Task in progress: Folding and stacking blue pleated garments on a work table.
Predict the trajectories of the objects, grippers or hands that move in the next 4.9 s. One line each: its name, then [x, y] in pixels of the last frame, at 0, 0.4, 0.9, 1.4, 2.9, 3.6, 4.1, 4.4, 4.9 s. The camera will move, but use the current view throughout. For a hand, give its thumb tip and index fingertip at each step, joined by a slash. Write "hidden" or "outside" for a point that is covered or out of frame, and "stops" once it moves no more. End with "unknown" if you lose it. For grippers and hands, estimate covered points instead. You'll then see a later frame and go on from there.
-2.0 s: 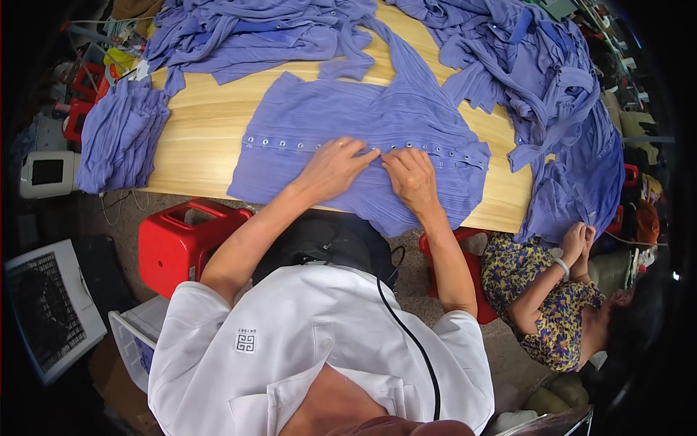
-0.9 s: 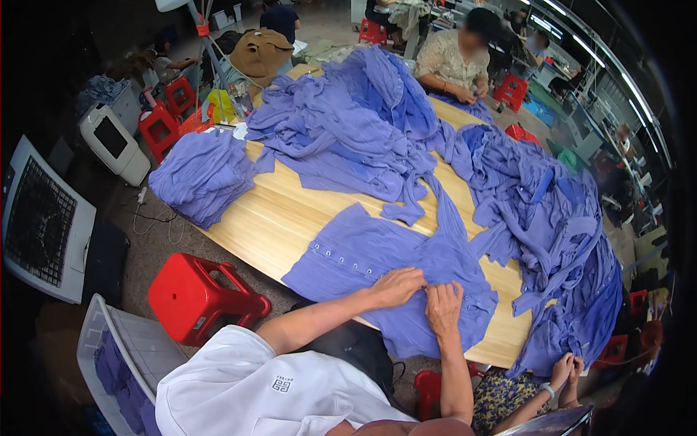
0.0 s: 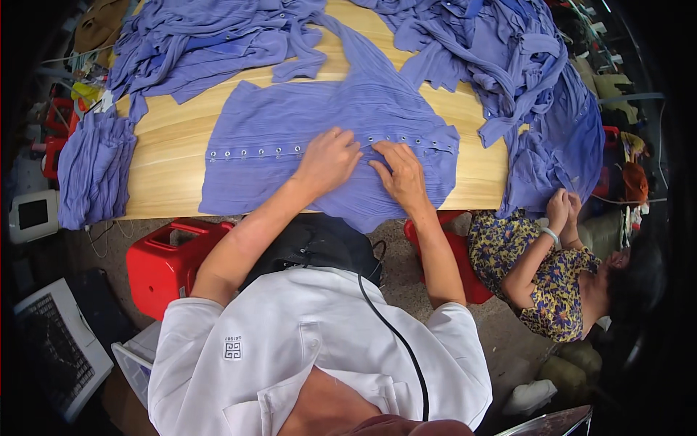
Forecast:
blue pleated garment with metal hooks and eyelets: [335, 125] [338, 124] [332, 124] [337, 124] [327, 136] [341, 131] [346, 130] [353, 131] [352, 134]
left hand: [357, 160]/[364, 144] [364, 145]/[366, 141] [368, 143]/[372, 138] [367, 145]/[371, 140] [396, 150]/[396, 148] [383, 151]/[392, 143] [392, 161]/[396, 150] [404, 146]/[401, 144] [406, 147]/[406, 145]
right hand: [373, 163]/[375, 150] [377, 153]/[375, 147] [382, 148]/[382, 147] [383, 149]/[383, 146] [405, 155]/[402, 145] [398, 151]/[400, 148] [411, 163]/[413, 153] [414, 161]/[417, 156] [416, 152]/[419, 149]

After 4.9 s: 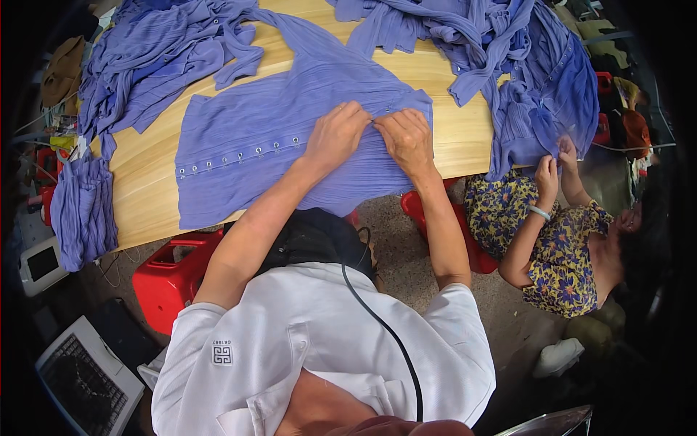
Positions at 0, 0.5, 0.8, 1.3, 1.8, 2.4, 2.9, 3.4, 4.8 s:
blue pleated garment with metal hooks and eyelets: [305, 122] [303, 124] [304, 124] [312, 125] [309, 125] [313, 125] [313, 124] [311, 127] [324, 130]
left hand: [365, 123]/[366, 120] [368, 133]/[375, 122] [374, 147]/[375, 132] [384, 127]/[388, 121] [385, 129]/[392, 122] [403, 138]/[399, 128] [403, 129]/[405, 123] [405, 130]/[409, 125] [429, 140]/[433, 132]
right hand: [379, 126]/[381, 122] [386, 130]/[383, 126] [395, 141]/[396, 132] [401, 131]/[398, 125] [398, 129]/[401, 123] [414, 137]/[416, 129] [414, 136]/[414, 132] [413, 131]/[417, 130] [442, 143]/[444, 135]

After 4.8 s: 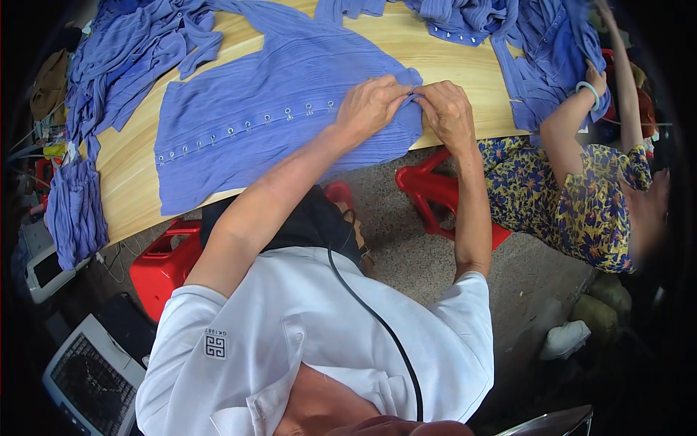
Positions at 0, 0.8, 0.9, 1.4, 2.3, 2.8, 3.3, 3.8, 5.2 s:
blue pleated garment with metal hooks and eyelets: [288, 100] [283, 100] [284, 100] [283, 101] [282, 101] [285, 101] [284, 100] [283, 103] [273, 105]
left hand: [403, 98]/[407, 89] [398, 92]/[401, 85] [397, 92]/[401, 84] [397, 91]/[401, 86] [392, 88]/[397, 82] [394, 89]/[396, 84] [394, 89]/[396, 84] [396, 90]/[397, 84] [401, 91]/[408, 74]
right hand: [418, 99]/[419, 90] [413, 91]/[414, 84] [412, 91]/[414, 84] [413, 90]/[413, 83] [408, 89]/[411, 84] [411, 88]/[412, 83] [411, 94]/[414, 89] [411, 91]/[412, 86] [418, 82]/[418, 76]

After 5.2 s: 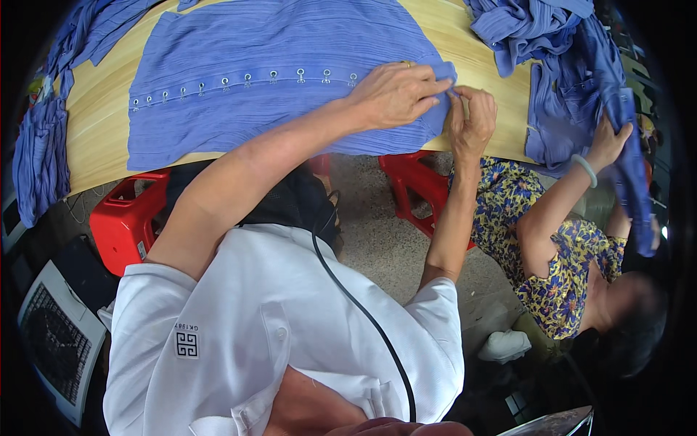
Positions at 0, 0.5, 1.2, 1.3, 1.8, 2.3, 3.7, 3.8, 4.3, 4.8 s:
blue pleated garment with metal hooks and eyelets: [283, 65] [291, 62] [317, 65] [317, 67] [335, 68] [334, 68] [329, 67] stops
left hand: [432, 101]/[446, 85] [431, 110]/[445, 96] [425, 102]/[424, 91] [427, 103]/[424, 92] [429, 111]/[439, 97] [432, 111]/[444, 95] [435, 99]/[436, 94] [435, 99]/[436, 95] [435, 100]/[443, 96] [433, 102]/[446, 97]
right hand: [451, 96]/[455, 92] [451, 112]/[453, 108] [445, 109]/[450, 108] [444, 110]/[450, 108] [438, 124]/[451, 116] [439, 120]/[447, 112] [437, 113]/[444, 110] [439, 113]/[446, 110] [444, 111]/[451, 108] [448, 110]/[454, 106]

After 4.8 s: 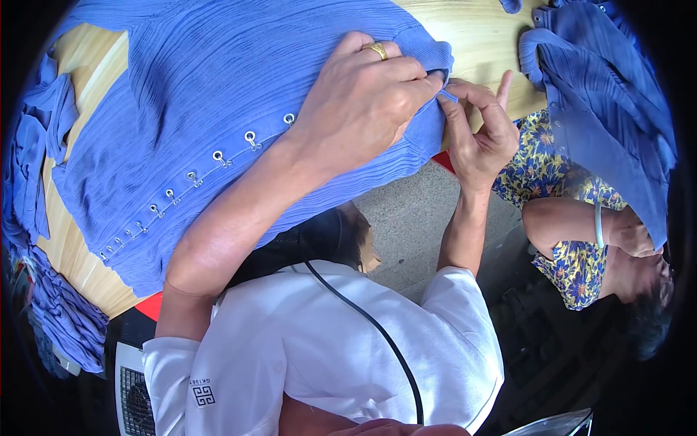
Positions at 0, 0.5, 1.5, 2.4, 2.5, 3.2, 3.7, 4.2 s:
left hand: [416, 95]/[434, 82] [416, 99]/[434, 83] [415, 103]/[437, 91] [423, 97]/[435, 88] [423, 98]/[436, 91] [424, 107]/[430, 98] [416, 101]/[422, 100] [414, 99]/[423, 94]
right hand: [440, 92]/[448, 88] [435, 100]/[445, 95] [433, 102]/[445, 93] [432, 113]/[450, 101] [432, 110]/[450, 101] [425, 114]/[452, 115] [422, 115]/[444, 114] [426, 110]/[436, 107]

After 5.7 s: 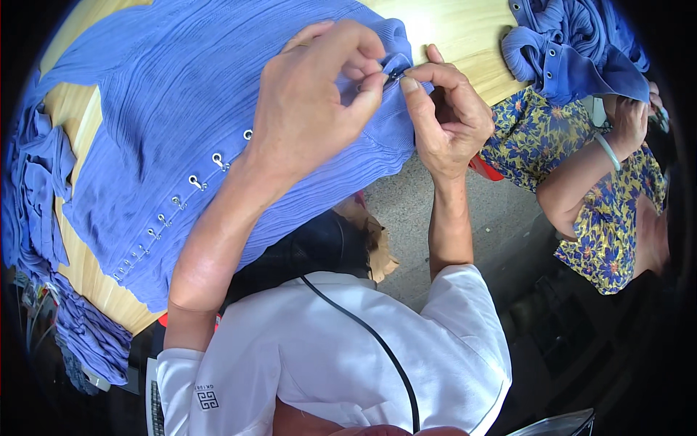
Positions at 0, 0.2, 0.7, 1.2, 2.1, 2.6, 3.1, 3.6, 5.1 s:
left hand: [376, 79]/[379, 63] [369, 74]/[373, 52] [361, 79]/[382, 65] [377, 82]/[392, 71] [389, 90]/[416, 52] [393, 87]/[404, 68] [388, 81]/[396, 72] [390, 79]/[391, 72] [394, 78]/[397, 67]
right hand: [404, 82]/[409, 76] [405, 81]/[410, 75] [400, 82]/[404, 78] [408, 84]/[414, 78] [427, 84]/[443, 78] [421, 91]/[440, 83] [416, 89]/[432, 80] [422, 88]/[438, 80] [424, 82]/[434, 69]

